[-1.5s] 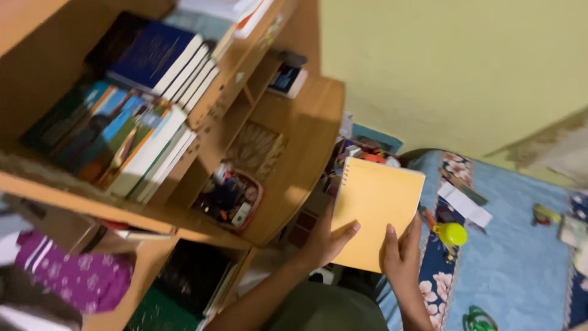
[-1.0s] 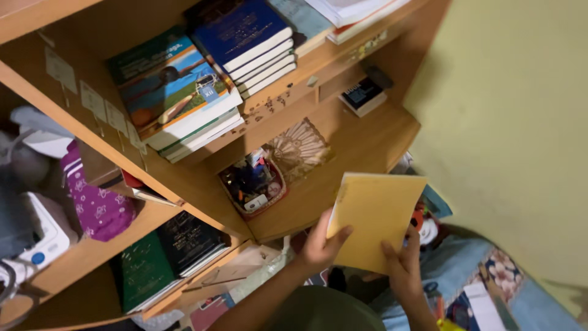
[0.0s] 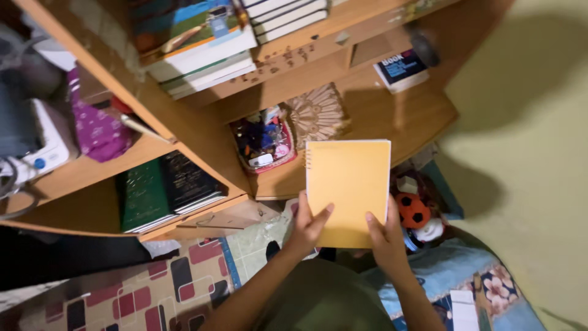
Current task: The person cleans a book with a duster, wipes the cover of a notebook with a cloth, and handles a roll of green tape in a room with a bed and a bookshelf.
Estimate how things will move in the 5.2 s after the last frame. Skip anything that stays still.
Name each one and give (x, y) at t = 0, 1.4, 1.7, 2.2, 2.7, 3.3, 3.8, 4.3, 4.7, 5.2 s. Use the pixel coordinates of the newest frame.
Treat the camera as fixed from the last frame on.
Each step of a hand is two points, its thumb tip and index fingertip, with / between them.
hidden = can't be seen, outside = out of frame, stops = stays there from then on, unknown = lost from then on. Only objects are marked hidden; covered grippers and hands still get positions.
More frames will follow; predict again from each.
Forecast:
yellow spiral notebook: (347, 193) (330, 185) (335, 126) (313, 73) (310, 74) (313, 77) (313, 77) hidden hidden hidden
left hand: (330, 207)/(323, 194) (311, 209)/(300, 181) (317, 150)/(308, 130) (303, 94)/(290, 77) (295, 88)/(287, 80) (301, 107)/(302, 110) (368, 194)/(364, 203) (403, 268)/(402, 269) (405, 303)/(408, 307) outside
right hand: (369, 216)/(377, 190) (353, 200)/(354, 184) (360, 135)/(358, 124) (337, 72)/(333, 65) (333, 73)/(329, 72) (345, 90)/(347, 86) (404, 207)/(402, 207) (428, 280)/(419, 290) outside outside

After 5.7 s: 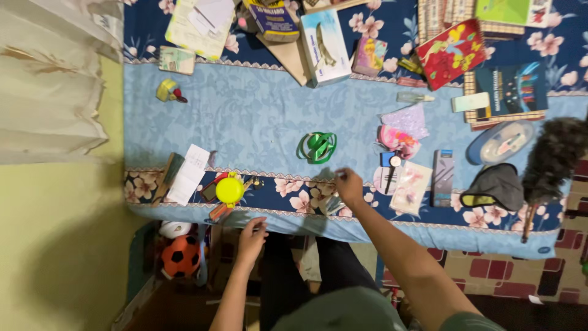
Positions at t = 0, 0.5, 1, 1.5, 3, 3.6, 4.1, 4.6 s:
roll of green ribbon tape: (317, 147) (300, 139) (294, 150) (293, 144) (336, 124) (311, 134) (343, 207) (352, 259)
left hand: (265, 223)/(267, 218) (280, 179)/(280, 176) (293, 170)/(290, 158) (292, 170)/(278, 146) (224, 147)/(222, 132) (315, 184)/(301, 159) (333, 207)/(333, 213) (338, 236)/(346, 234)
right hand: (336, 173)/(336, 170) (316, 143)/(320, 143) (320, 158)/(324, 150) (319, 153)/(319, 139) (369, 143)/(367, 141) (344, 145)/(333, 139) (338, 186)/(329, 175) (350, 203)/(327, 195)

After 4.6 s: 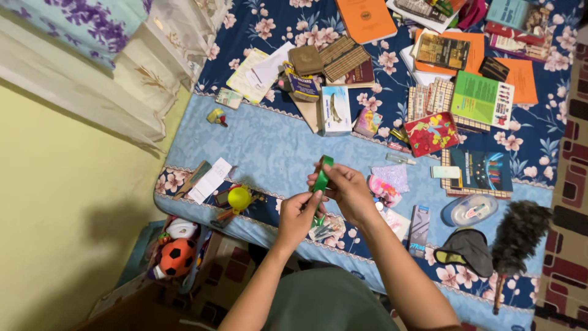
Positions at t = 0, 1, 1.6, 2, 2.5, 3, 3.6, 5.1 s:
roll of green ribbon tape: (322, 175) (326, 167) (317, 165) (315, 160) (308, 165) (309, 169) (311, 172) (314, 167)
left hand: (320, 194)/(326, 201) (319, 191)/(324, 191) (311, 189)/(314, 186) (309, 188)/(310, 185) (304, 188)/(305, 187) (304, 189)/(302, 194) stops
right hand: (329, 168)/(317, 167) (323, 178)/(313, 175) (329, 153)/(313, 154) (312, 171)/(298, 165) (310, 170)/(297, 171) (321, 170)/(303, 172) (321, 163)/(307, 167) (323, 166)/(307, 168)

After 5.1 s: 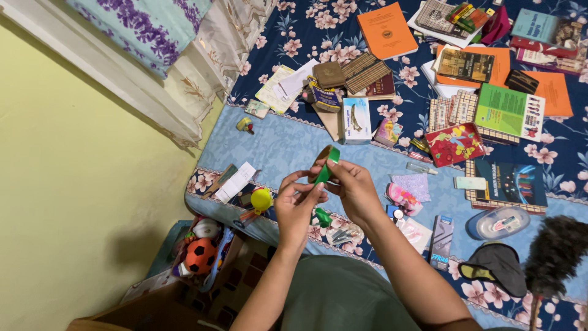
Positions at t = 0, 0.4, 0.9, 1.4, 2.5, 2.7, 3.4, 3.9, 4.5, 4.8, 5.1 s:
roll of green ribbon tape: (325, 165) (326, 169) (327, 169) (331, 167) (334, 181) (331, 185) (344, 207) (366, 221) (410, 208) (421, 209) (430, 212)
left hand: (319, 186)/(315, 189) (321, 191)/(317, 195) (320, 191)/(316, 192) (322, 192)/(317, 192) (324, 203)/(317, 202) (323, 205)/(316, 204) (326, 224)/(323, 222) (345, 236)/(349, 232) (391, 229)/(389, 230) (404, 228)/(399, 228) (408, 229)/(402, 227)
right hand: (333, 162)/(319, 165) (338, 161)/(324, 162) (328, 186)/(321, 179) (340, 166)/(329, 169) (342, 180)/(330, 180) (339, 187)/(328, 184) (350, 215)/(338, 206) (381, 230)/(367, 215) (411, 223)/(402, 211) (443, 214)/(426, 203) (459, 210)/(434, 199)

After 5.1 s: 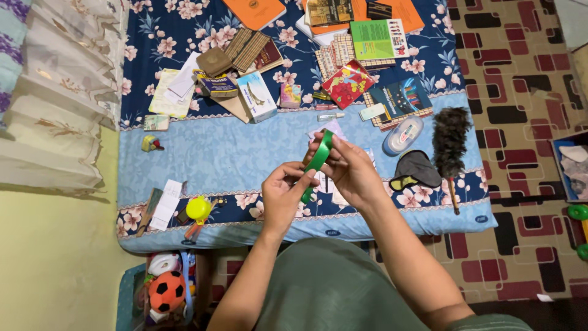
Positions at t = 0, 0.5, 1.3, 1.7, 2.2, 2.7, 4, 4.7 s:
right hand: (338, 139)/(319, 138) (332, 148)/(320, 147) (323, 158)/(311, 154) (324, 153)/(311, 150) (328, 145)/(315, 144) (326, 153)/(315, 150) (331, 149)/(323, 143) (326, 161)/(318, 157)

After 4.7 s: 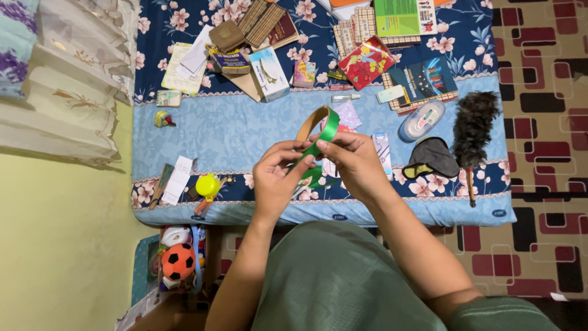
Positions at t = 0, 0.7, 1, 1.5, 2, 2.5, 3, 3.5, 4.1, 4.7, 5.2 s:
right hand: (325, 146)/(317, 141) (322, 152)/(314, 146) (332, 137)/(321, 133) (325, 148)/(314, 139) (330, 142)/(318, 138) (323, 151)/(315, 146) (333, 134)/(321, 134) (328, 144)/(322, 143) (319, 148)/(309, 142) (327, 144)/(316, 140) (326, 143)/(315, 143)

